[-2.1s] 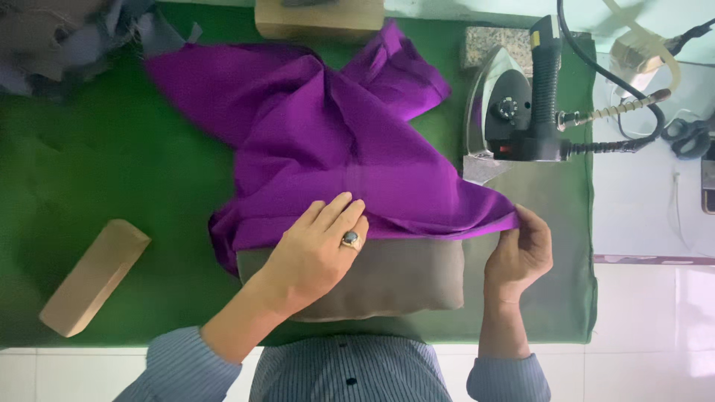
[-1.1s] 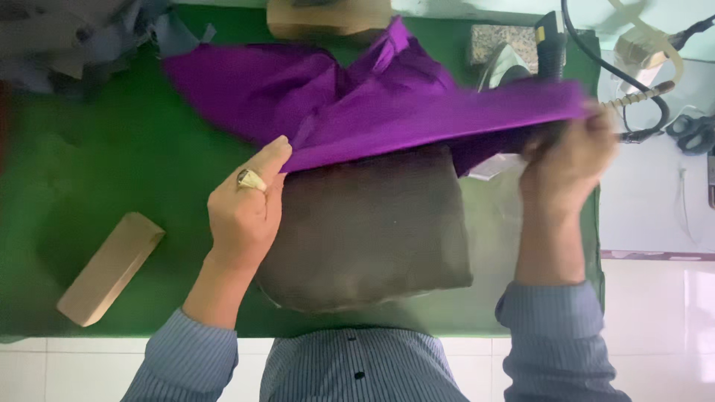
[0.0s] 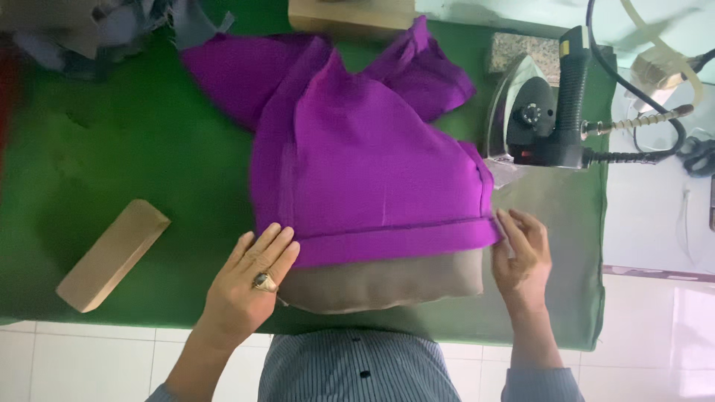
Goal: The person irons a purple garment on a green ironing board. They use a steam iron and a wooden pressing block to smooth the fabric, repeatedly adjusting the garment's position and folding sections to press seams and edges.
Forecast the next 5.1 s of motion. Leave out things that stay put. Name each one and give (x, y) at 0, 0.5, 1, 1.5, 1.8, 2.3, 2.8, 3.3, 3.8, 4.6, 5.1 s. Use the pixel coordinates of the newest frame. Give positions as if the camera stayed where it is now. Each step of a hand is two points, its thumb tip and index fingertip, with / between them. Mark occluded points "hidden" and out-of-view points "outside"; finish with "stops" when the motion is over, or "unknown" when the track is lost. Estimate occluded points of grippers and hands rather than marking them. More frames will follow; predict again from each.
steam iron with black handle: (538, 114) (538, 114) (538, 114) (604, 133) (545, 233) (425, 258) (298, 273) (288, 282) (300, 265) (535, 275) (580, 227)
left hand: (281, 263)/(297, 247) (350, 305)/(345, 253) (431, 261)/(438, 204) (394, 247)/(393, 191) (383, 297)/(379, 220) (354, 296)/(342, 230) (302, 299)/(284, 254) (472, 332)/(493, 318) (483, 305)/(497, 295) (390, 303)/(396, 243) (416, 322)/(424, 244)
right hand: (499, 236)/(505, 213) (446, 295)/(460, 235) (620, 121)/(637, 135) (575, 97)/(593, 140) (558, 267)/(580, 248) (468, 290)/(485, 265) (403, 294)/(421, 267) (277, 301)/(306, 272) (267, 296)/(287, 279) (560, 319)/(571, 286) (591, 296)/(626, 277)

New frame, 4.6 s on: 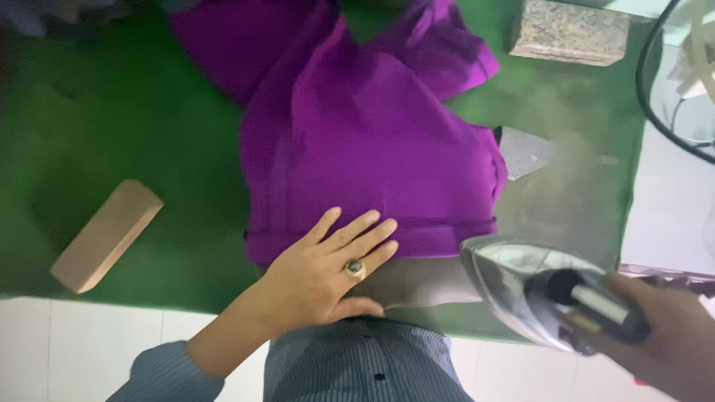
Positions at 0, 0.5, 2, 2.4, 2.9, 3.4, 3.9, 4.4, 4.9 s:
steam iron with black handle: (553, 296) (593, 261) (297, 252) (295, 248) (429, 253) (526, 273) (603, 251) (571, 104) (556, 104)
wooden pressing block: (107, 236) (107, 236) (105, 236) (128, 212) (246, 258) (345, 248) (431, 249) (474, 242) (256, 271)
left hand: (385, 310)/(395, 245) (412, 333)/(426, 247) (146, 234)/(122, 199) (140, 197)/(109, 170) (294, 300)/(307, 259) (406, 289)/(439, 250) (504, 282)/(542, 236) (545, 259)/(574, 229) (318, 295)/(334, 256)
right hand: (572, 333)/(589, 296) (612, 313)/(656, 294) (206, 303)/(268, 272) (216, 296)/(247, 270) (394, 266)/(448, 264) (532, 258)/(556, 269) (633, 221)/(646, 240) (619, 27)/(603, 67) (602, 104)/(600, 108)

